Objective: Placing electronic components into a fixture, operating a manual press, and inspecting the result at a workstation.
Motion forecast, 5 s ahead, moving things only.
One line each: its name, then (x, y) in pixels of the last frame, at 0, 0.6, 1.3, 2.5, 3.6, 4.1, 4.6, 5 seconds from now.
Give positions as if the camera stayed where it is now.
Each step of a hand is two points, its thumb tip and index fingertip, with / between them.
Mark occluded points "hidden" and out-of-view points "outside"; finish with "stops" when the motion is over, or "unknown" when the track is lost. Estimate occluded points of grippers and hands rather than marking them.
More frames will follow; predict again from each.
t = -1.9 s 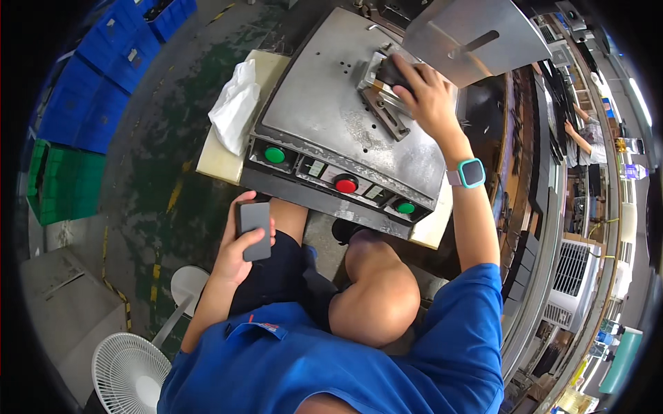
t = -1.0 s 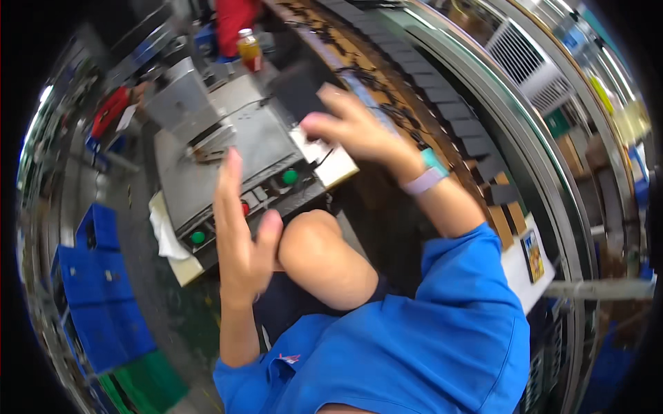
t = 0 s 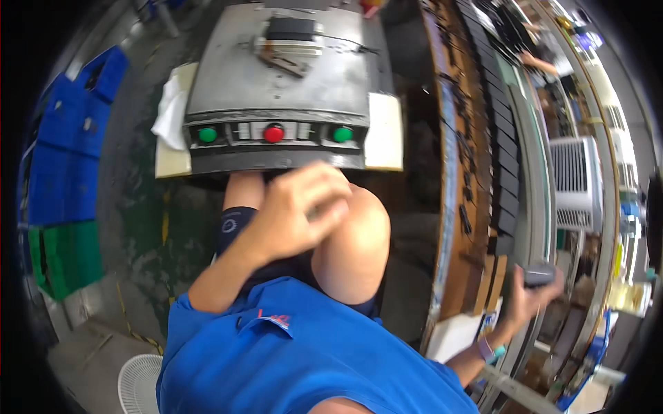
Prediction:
black power adapter: (291, 29) (282, 23) (207, 178) (544, 248) hidden hidden hidden hidden
black power adapter: (537, 274) (434, 75) (290, 31) (313, 35) (263, 72) (195, 176) (240, 112) (537, 117)
black power adapter: hidden hidden hidden (489, 234) (392, 52) (276, 33) (282, 34) (282, 34)
left hand: (341, 201)/(346, 185) (258, 26)/(251, 1) (225, 183)/(206, 154) (334, 253)/(338, 231) (260, 69)/(259, 43) (213, 173)/(208, 151) (265, 123)/(254, 75) (357, 248)/(371, 220)
right hand: (522, 268)/(557, 269) (423, 85)/(423, 72) (319, 69)/(304, 26) (539, 245)/(552, 247) (385, 59)/(397, 37) (297, 50)/(280, 21) (309, 138)/(314, 82) (533, 140)/(549, 133)

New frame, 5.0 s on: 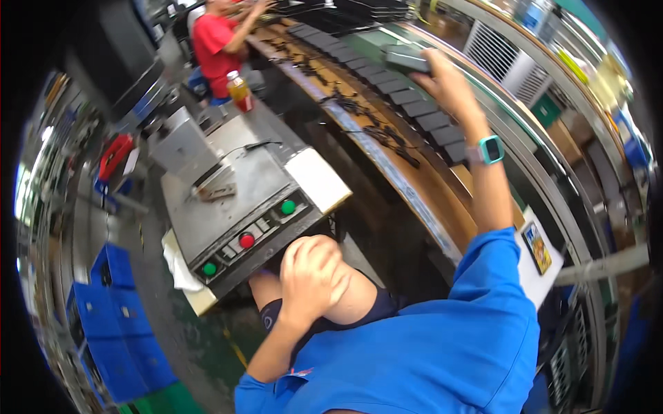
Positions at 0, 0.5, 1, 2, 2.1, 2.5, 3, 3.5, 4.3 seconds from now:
black power adapter: (207, 174) (207, 174) (207, 174) (221, 305) (223, 302) (211, 274) (295, 110) (530, 129) hidden
black power adapter: hidden (467, 153) (521, 102) (206, 164) (206, 166) (212, 170) (212, 170) (212, 170) (209, 165)
black power adapter: hidden hidden hidden hidden hidden hidden (447, 139) (447, 139) (453, 36)
left hand: (345, 273)/(340, 247) (345, 272)/(344, 256) (221, 194)/(212, 187) (230, 303)/(219, 290) (234, 300)/(222, 288) (227, 272)/(205, 260) (274, 223)/(246, 193) (332, 267)/(327, 247) (208, 176)/(184, 164)
right hand: (420, 80)/(426, 60) (479, 137)/(504, 126) (504, 114)/(524, 85) (224, 169)/(201, 157) (223, 171)/(200, 160) (307, 204)/(268, 179) (302, 132)/(300, 115) (526, 131)/(540, 127) (446, 32)/(484, 9)

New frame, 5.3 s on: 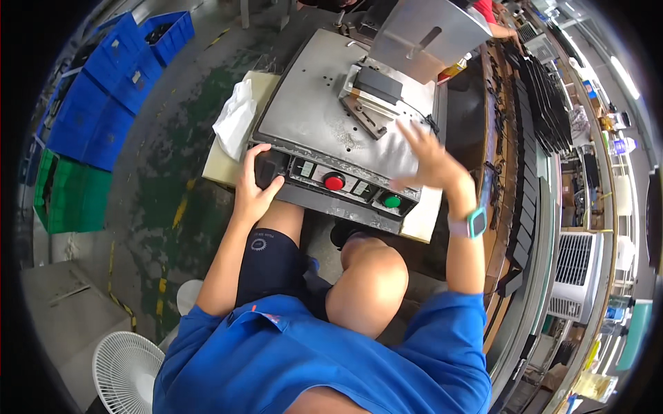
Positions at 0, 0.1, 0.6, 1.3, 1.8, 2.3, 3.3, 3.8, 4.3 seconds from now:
black power adapter: (269, 168) (267, 162) (528, 217) (526, 340) hidden hidden hidden hidden hidden
black power adapter: (378, 85) (378, 85) (378, 85) (378, 85) (378, 85) (363, 89) (393, 183) (557, 311) (518, 352)
black power adapter: (510, 284) (510, 284) (510, 284) (510, 284) (559, 295) (462, 136) (391, 94) stops
left hand: (277, 180)/(267, 149) (279, 175)/(271, 143) (418, 261)/(434, 217) (402, 290)/(411, 273) (353, 133)/(352, 116) (349, 83)/(354, 56) (392, 206)/(403, 160) (384, 298)/(402, 280) (390, 297)/(403, 279)
right hand: (397, 180)/(398, 121) (395, 200)/(405, 149) (506, 229)/(526, 213) (519, 287)/(540, 290) (541, 294)/(576, 282) (455, 144)/(466, 125) (365, 221)/(388, 162) (551, 314)/(558, 320) (519, 357)/(526, 359)

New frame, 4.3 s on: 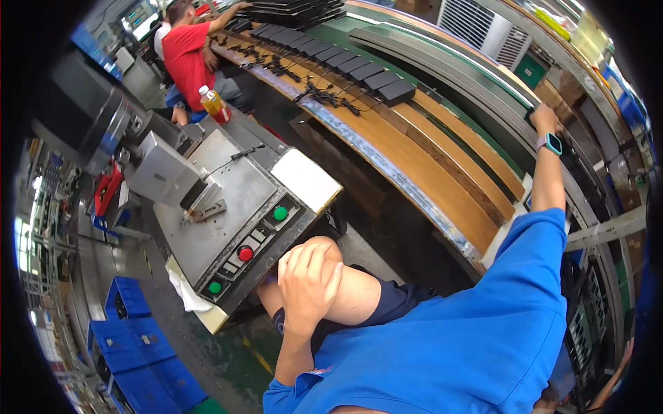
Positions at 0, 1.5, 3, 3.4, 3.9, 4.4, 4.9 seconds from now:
black power adapter: (194, 194) (214, 318) (211, 292) (237, 149) (513, 97) (468, 85) hidden
black power adapter: (396, 91) (195, 183) (194, 193) stops
black power adapter: (381, 81) (381, 81) (381, 81) (381, 81) (381, 81) (364, 81) (482, 38)
left hand: (337, 264)/(325, 246) (202, 326)/(199, 307) (222, 287)/(203, 281) (215, 246)/(198, 217) (325, 264)/(316, 247) (346, 268)/(334, 251) (214, 231)/(203, 230)
right hand: (537, 116)/(544, 109) (202, 185)/(182, 170) (275, 233)/(242, 196) (243, 170)/(242, 149) (512, 103)/(525, 100) (365, 90)/(392, 69) (476, 39)/(500, 22)

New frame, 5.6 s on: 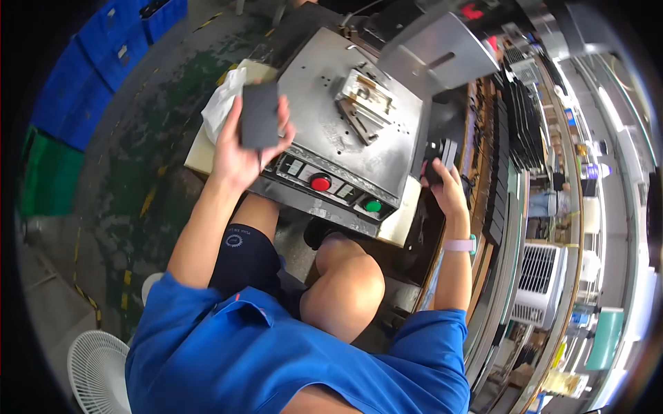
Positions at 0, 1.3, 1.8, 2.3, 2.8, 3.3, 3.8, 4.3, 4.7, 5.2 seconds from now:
black power adapter: (260, 116) (431, 199) (498, 336) (493, 338) hidden hidden hidden hidden hidden hidden
black power adapter: (440, 162) hidden (370, 93) (370, 93) (370, 93) (367, 87) (277, 151) (246, 198) (252, 160) (465, 201)
black power adapter: hidden hidden (491, 224) (491, 224) (491, 224) (540, 276) (428, 164) (368, 87) (368, 96) (368, 96)
left hand: (234, 101)/(265, 83) (401, 198)/(400, 143) (361, 299)/(385, 275) (373, 306)/(389, 282) (335, 276)/(343, 250) (358, 91)/(361, 62) (254, 141)/(274, 110) (254, 198)/(246, 160) (263, 174)/(255, 141) (396, 262)/(415, 208)
right hand: (432, 167)/(427, 159) (415, 211)/(402, 193) (494, 334)/(501, 338) (498, 248)/(509, 255) (475, 244)/(488, 251) (544, 268)/(539, 263) (430, 164)/(425, 161) (365, 101)/(367, 74) (367, 205)/(384, 157) (458, 215)/(450, 210)

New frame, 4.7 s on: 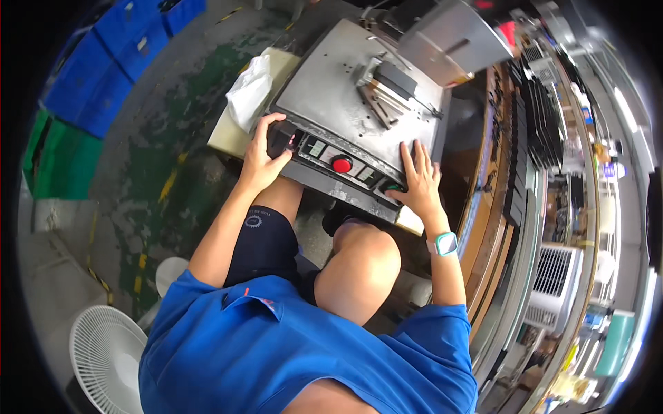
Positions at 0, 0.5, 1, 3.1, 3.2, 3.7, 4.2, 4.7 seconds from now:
black power adapter: (280, 138) (484, 187) (492, 351) hidden hidden hidden hidden hidden
black power adapter: (395, 80) (395, 80) (395, 80) (363, 103) (349, 114) (280, 161) (351, 139) (279, 137)
black power adapter: hidden (513, 211) (513, 211) (457, 131) (453, 122) (394, 79) (399, 82) (399, 82)
left hand: (289, 153)/(283, 121) (418, 239)/(437, 186) (383, 279)/(401, 258) (351, 89)/(359, 61) (337, 97)/(349, 71) (290, 176)/(286, 144) (350, 150)/(357, 108) (284, 146)/(286, 117)
right hand: (389, 191)/(407, 144) (478, 200)/(470, 196) (491, 356)/(496, 361) (446, 139)/(453, 125) (441, 129)/(449, 116) (397, 107)/(400, 73) (358, 185)/(388, 131) (381, 184)/(404, 147)

